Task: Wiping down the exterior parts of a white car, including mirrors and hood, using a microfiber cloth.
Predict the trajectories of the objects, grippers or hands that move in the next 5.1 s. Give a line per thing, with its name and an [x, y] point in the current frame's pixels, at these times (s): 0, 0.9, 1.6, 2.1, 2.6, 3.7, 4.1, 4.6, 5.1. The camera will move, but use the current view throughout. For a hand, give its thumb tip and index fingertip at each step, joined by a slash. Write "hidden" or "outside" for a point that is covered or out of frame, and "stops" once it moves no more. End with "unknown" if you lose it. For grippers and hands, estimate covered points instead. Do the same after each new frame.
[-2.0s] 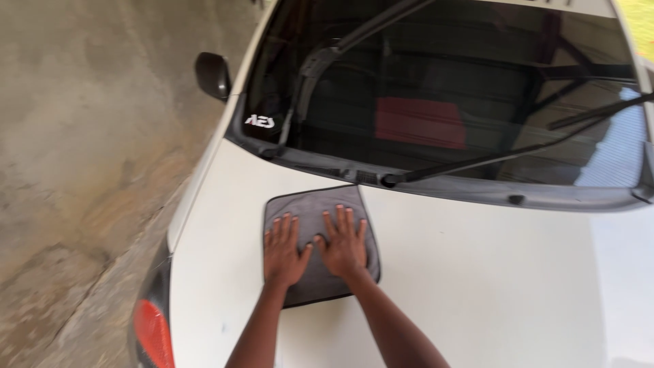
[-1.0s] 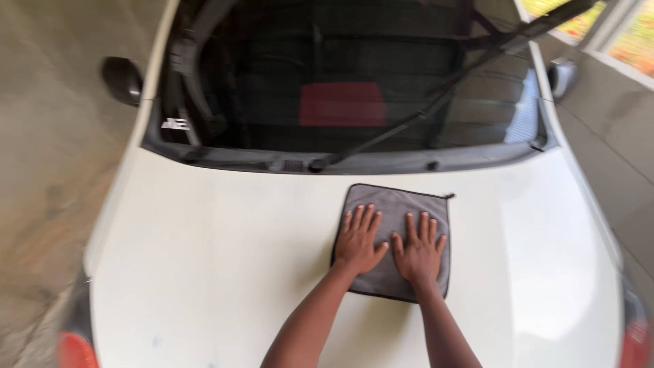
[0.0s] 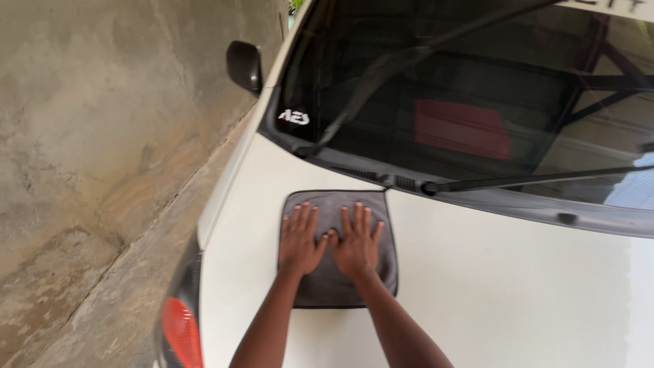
gray microfiber cloth: [338, 248] [279, 189] [384, 310] [291, 315] [300, 346] [273, 310] outside outside outside
left hand: [327, 236]/[315, 208] [272, 176]/[265, 152] [375, 301]/[372, 264] [284, 305]/[275, 271] [297, 333]/[290, 293] [269, 303]/[260, 268] outside outside outside/[260, 343]
right hand: [332, 230]/[348, 208] [276, 170]/[290, 153] [384, 286]/[407, 265] [291, 296]/[311, 268] [305, 333]/[325, 305] [273, 304]/[292, 274] outside outside outside/[290, 353]

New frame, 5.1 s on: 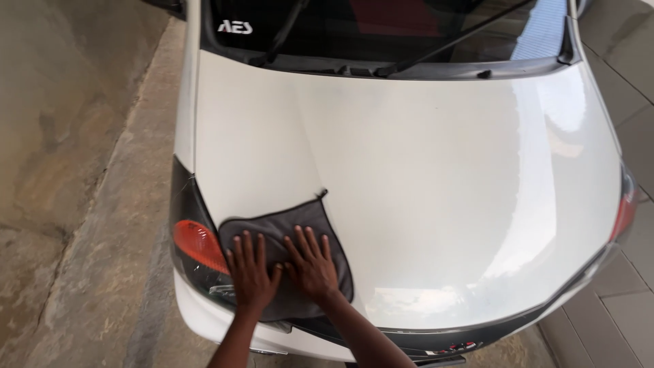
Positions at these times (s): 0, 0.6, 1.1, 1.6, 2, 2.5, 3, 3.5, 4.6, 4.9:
gray microfiber cloth: [287, 260] [467, 291] [319, 246] [431, 265] [508, 266] [371, 287] [491, 283] [556, 265] [458, 233] [530, 229]
left hand: [282, 264]/[263, 234] [453, 296]/[459, 262] [311, 246]/[298, 214] [422, 264]/[415, 230] [497, 267]/[497, 235] [364, 293]/[348, 263] [485, 284]/[475, 250] [545, 267]/[539, 236] [444, 222]/[432, 191] [526, 219]/[519, 186]
right hand: [288, 263]/[291, 235] [470, 283]/[490, 264] [314, 243]/[330, 210] [431, 263]/[446, 235] [506, 261]/[523, 238] [373, 296]/[381, 262] [489, 285]/[502, 258] [552, 261]/[564, 235] [455, 234]/[465, 205] [527, 226]/[541, 203]

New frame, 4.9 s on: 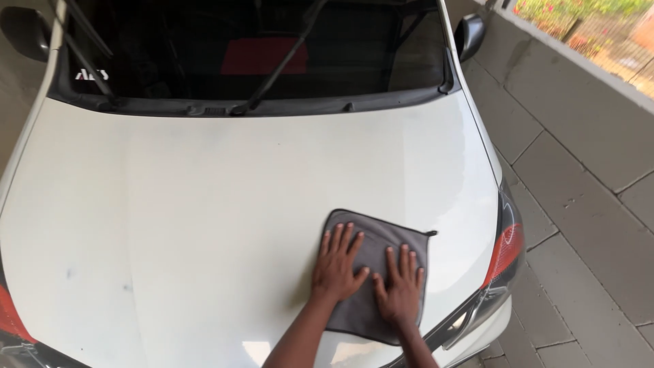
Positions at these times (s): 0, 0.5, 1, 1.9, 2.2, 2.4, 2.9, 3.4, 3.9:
gray microfiber cloth: [373, 277] [365, 245] [194, 265] [374, 198] [379, 190] [329, 179] [169, 207] [232, 177] [390, 147]
left hand: [366, 266]/[358, 229] [356, 240]/[343, 206] [186, 266]/[158, 242] [364, 189]/[355, 159] [368, 183]/[361, 153] [319, 174]/[307, 146] [161, 206]/[136, 183] [220, 173]/[202, 150] [382, 138]/[373, 112]
right hand: [375, 273]/[391, 246] [367, 236]/[378, 208] [186, 265]/[195, 230] [375, 189]/[390, 168] [378, 179]/[394, 159] [327, 171]/[341, 147] [162, 200]/[171, 169] [226, 165]/[237, 140] [391, 137]/[407, 118]

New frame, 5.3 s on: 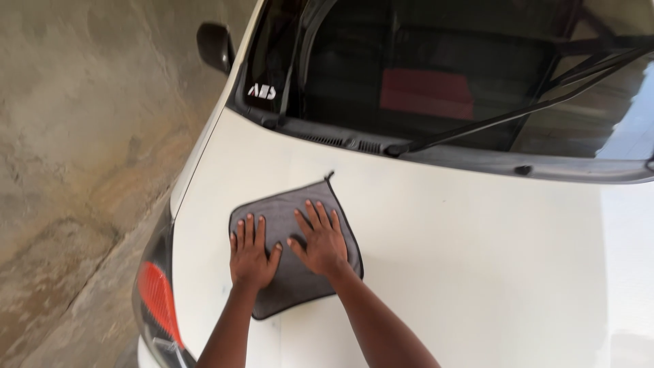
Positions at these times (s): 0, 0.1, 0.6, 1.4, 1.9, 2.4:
gray microfiber cloth: [293, 247] [315, 247] [486, 265] [371, 206] [287, 159] [259, 201]
left hand: [280, 242]/[261, 215] [300, 241]/[282, 212] [472, 252]/[466, 215] [359, 197]/[352, 166] [276, 154]/[266, 130] [250, 198]/[240, 170]
right hand: [290, 240]/[300, 209] [311, 237]/[323, 209] [490, 251]/[512, 230] [372, 197]/[389, 175] [284, 149]/[297, 129] [258, 191]/[273, 167]

